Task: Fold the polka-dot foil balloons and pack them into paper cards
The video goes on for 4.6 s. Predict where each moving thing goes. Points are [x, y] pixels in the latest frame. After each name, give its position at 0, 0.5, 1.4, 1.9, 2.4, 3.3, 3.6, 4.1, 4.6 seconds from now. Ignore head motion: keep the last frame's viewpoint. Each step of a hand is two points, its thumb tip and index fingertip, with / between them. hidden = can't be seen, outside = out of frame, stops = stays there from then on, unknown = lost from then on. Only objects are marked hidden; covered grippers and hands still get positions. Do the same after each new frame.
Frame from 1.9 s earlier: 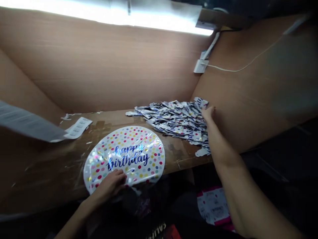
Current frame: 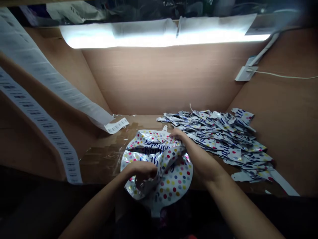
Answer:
polka-dot foil birthday balloon: [158, 158] [155, 157] [178, 154] [194, 157] [183, 180] [192, 166] [192, 195] [177, 180] [183, 190]
left hand: [149, 173]/[153, 175] [146, 151]/[142, 144] [160, 144]/[157, 139] [176, 147]/[174, 148] [156, 184]/[160, 184] [187, 159]/[183, 162] [174, 163]/[174, 164] [172, 176]/[170, 175] [175, 172]/[170, 180]
right hand: [167, 134]/[170, 135] [178, 157]/[178, 156] [215, 171]/[221, 173] [217, 162]/[225, 152] [206, 189]/[201, 188] [199, 162]/[194, 157] [191, 165]/[190, 166] [182, 174]/[179, 167] [181, 174]/[178, 174]

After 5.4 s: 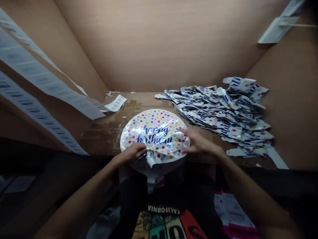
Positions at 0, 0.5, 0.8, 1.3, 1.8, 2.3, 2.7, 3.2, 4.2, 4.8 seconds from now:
polka-dot foil birthday balloon: [155, 137] [151, 130] [153, 125] [165, 132] [180, 142] [162, 145] [160, 142] [169, 146] [171, 161] [191, 144]
left hand: [148, 150]/[144, 155] [127, 144]/[129, 143] [130, 126]/[129, 129] [146, 127]/[143, 123] [166, 132]/[163, 132] [145, 159]/[146, 162] [144, 141]/[141, 142] [165, 141]/[162, 140] [160, 155]/[162, 151] [164, 150]/[160, 157]
right hand: [187, 144]/[183, 130] [178, 139]/[177, 141] [180, 123]/[181, 126] [196, 135]/[199, 138] [194, 136]/[199, 120] [185, 159]/[180, 158] [179, 142]/[181, 145] [179, 143]/[179, 141] [176, 152]/[175, 152] [196, 132]/[195, 136]

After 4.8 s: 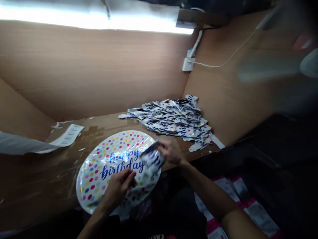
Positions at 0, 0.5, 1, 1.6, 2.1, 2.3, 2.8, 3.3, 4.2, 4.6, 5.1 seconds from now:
polka-dot foil birthday balloon: [152, 159] [188, 101] [179, 108] hidden hidden hidden hidden hidden hidden hidden hidden
polka-dot foil birthday balloon: [119, 166] [119, 166] [119, 166] [127, 159] [122, 161] [123, 171] [130, 154] [130, 142] [150, 152] [139, 163] [144, 160]
left hand: [134, 174]/[132, 184] [120, 206]/[126, 188] [130, 189]/[132, 174] [127, 179]/[125, 181] [114, 180]/[121, 177] [115, 204]/[121, 200] [122, 156]/[121, 148] [117, 151]/[111, 146] [135, 150]/[133, 152] [122, 186]/[126, 186] [138, 159]/[135, 155]
right hand: [159, 144]/[160, 148] [184, 99]/[189, 93] [172, 115]/[175, 112] [139, 176]/[146, 178] [139, 165]/[145, 167] [140, 145]/[147, 147] [143, 142]/[150, 142] [149, 136]/[151, 136] [164, 143]/[165, 128] [162, 167]/[160, 170] [157, 154]/[161, 153]

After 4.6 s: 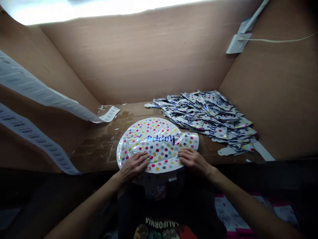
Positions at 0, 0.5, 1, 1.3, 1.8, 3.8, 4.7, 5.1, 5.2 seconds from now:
polka-dot foil birthday balloon: [161, 150] [165, 148] [166, 156] [164, 164] [167, 168] [208, 102] stops
polka-dot foil birthday balloon: [144, 127] [144, 127] [144, 127] [144, 127] [144, 127] [155, 134] [168, 153] [164, 142] [159, 152]
left hand: [145, 166]/[148, 166] [160, 146]/[157, 142] [161, 150]/[161, 150] [153, 151]/[157, 156] [155, 159]/[158, 160] [146, 138]/[144, 132] [160, 142]/[158, 143] [152, 155]/[157, 153] [147, 165]/[153, 164]
right hand: [183, 160]/[181, 162] [179, 146]/[183, 146] [171, 150]/[170, 148] [172, 149]/[172, 150] [170, 159]/[170, 159] [171, 131]/[175, 134] [192, 141]/[195, 133] [184, 144]/[178, 144] [183, 159]/[178, 160]

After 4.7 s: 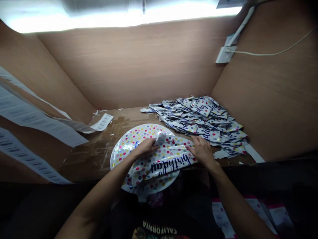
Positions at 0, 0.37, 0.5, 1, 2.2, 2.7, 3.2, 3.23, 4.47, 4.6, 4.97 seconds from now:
polka-dot foil birthday balloon: [164, 158] [160, 146] [155, 157] [159, 152] [160, 168] [165, 175] [156, 159] [161, 150] [203, 108] stops
polka-dot foil birthday balloon: [134, 141] [134, 141] [134, 141] [134, 141] [134, 141] [134, 141] [134, 141] [134, 141] [145, 152] [145, 153] [143, 154]
left hand: [157, 147]/[154, 148] [148, 160]/[153, 158] [143, 171]/[149, 169] [146, 150]/[144, 148] [159, 171]/[159, 166] [159, 167]/[154, 174] [147, 159]/[147, 160] [147, 162]/[147, 162] [137, 165]/[135, 168] [137, 173]/[137, 164] [132, 171]/[138, 166]
right hand: [188, 145]/[190, 137] [180, 148]/[174, 148] [180, 163]/[174, 164] [173, 147]/[176, 146] [167, 160]/[163, 155] [166, 162]/[162, 161] [164, 151]/[165, 156] [172, 141]/[173, 147] [154, 168]/[152, 171] [155, 165]/[155, 168] [154, 160]/[162, 163]

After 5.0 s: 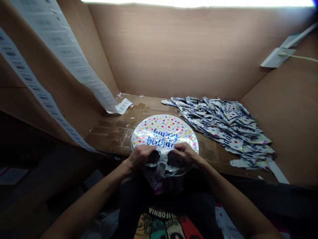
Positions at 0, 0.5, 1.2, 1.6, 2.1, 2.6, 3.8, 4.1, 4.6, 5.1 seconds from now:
polka-dot foil birthday balloon: [164, 141] [172, 132] [170, 130] [182, 138] [191, 149] [188, 140] [190, 153] [184, 161] [185, 166] [196, 156]
left hand: [152, 154]/[157, 151] [158, 136]/[160, 130] [153, 127]/[153, 122] [155, 127]/[152, 121] [177, 138]/[174, 137] [160, 151]/[164, 152] unknown
right hand: [175, 149]/[181, 154] [181, 118]/[183, 121] [189, 133]/[190, 134] [210, 147]/[212, 148] [210, 150]/[216, 144] [198, 148]/[194, 147] [187, 149]/[183, 147] [191, 150]/[188, 151] [187, 159]/[186, 159] [197, 138]/[197, 144]

